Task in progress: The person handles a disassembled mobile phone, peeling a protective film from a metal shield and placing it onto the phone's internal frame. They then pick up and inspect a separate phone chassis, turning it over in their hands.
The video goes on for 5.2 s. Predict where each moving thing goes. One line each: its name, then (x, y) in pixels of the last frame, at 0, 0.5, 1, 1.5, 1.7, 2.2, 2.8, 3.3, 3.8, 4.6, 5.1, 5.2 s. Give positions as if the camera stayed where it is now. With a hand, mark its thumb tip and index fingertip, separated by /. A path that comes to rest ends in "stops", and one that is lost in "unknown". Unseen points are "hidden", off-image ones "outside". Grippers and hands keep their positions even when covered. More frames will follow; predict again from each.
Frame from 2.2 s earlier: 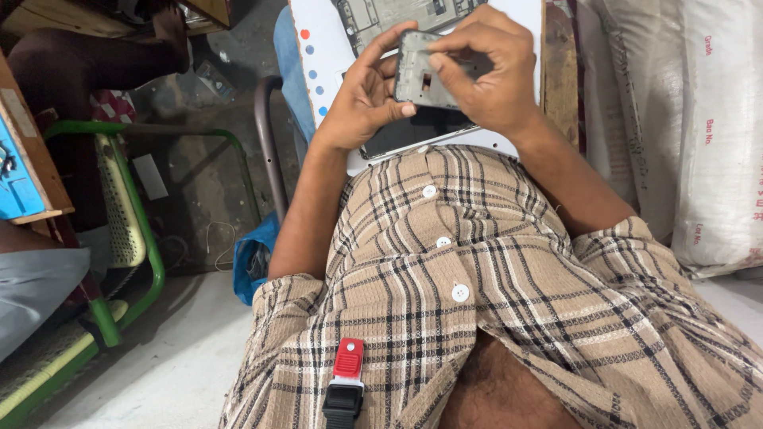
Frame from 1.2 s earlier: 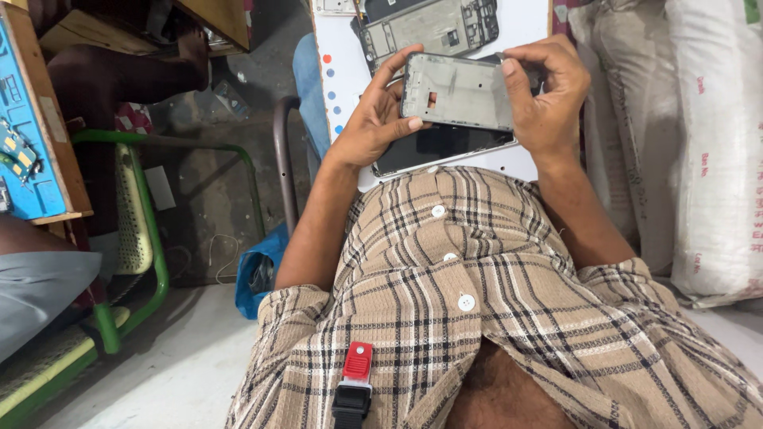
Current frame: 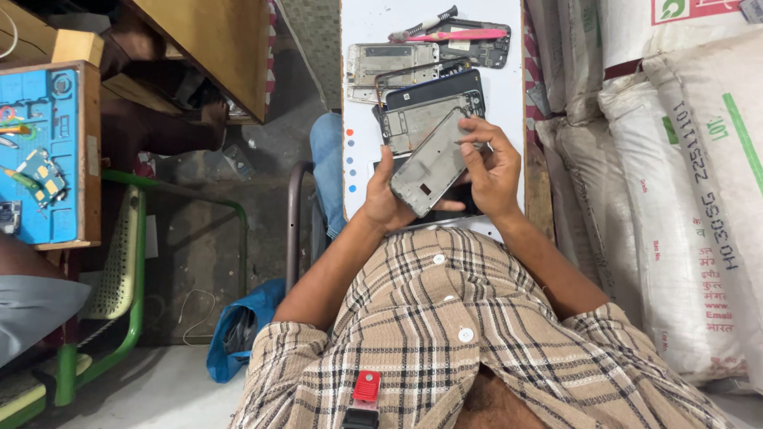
left hand: (380, 148)/(438, 132) (400, 149)/(442, 142) (384, 138)/(443, 137) (386, 138)/(442, 139) (384, 138)/(441, 140) (374, 137)/(441, 136) (395, 141)/(444, 142) stops

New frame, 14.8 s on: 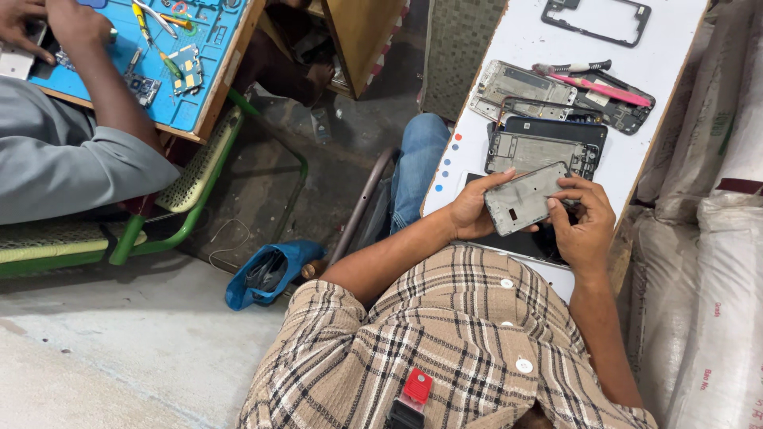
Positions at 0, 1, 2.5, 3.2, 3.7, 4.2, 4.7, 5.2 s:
right hand: (551, 199)/(554, 193) (558, 199)/(563, 197) (542, 209)/(549, 209) (545, 210)/(552, 210) stops

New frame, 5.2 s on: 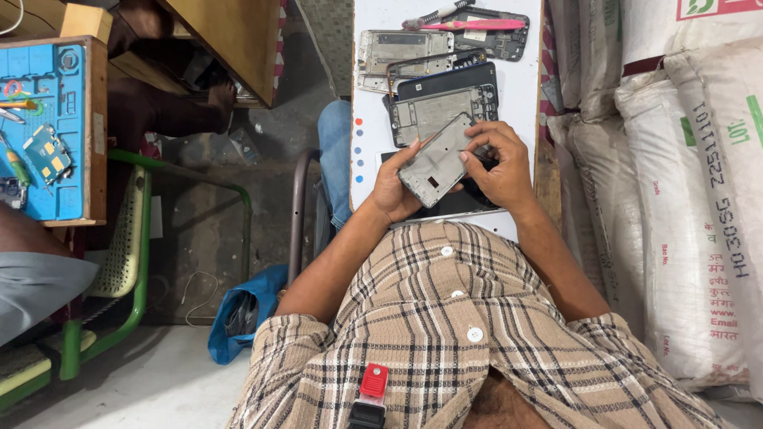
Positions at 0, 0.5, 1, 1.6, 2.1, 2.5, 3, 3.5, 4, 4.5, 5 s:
left hand: (413, 139)/(450, 135) (413, 140)/(451, 135) (413, 139)/(451, 136) (413, 139)/(449, 138) (412, 140)/(449, 139) (411, 139)/(448, 137) (412, 141)/(447, 139) (427, 171)/(451, 138) (426, 155)/(451, 137) stops

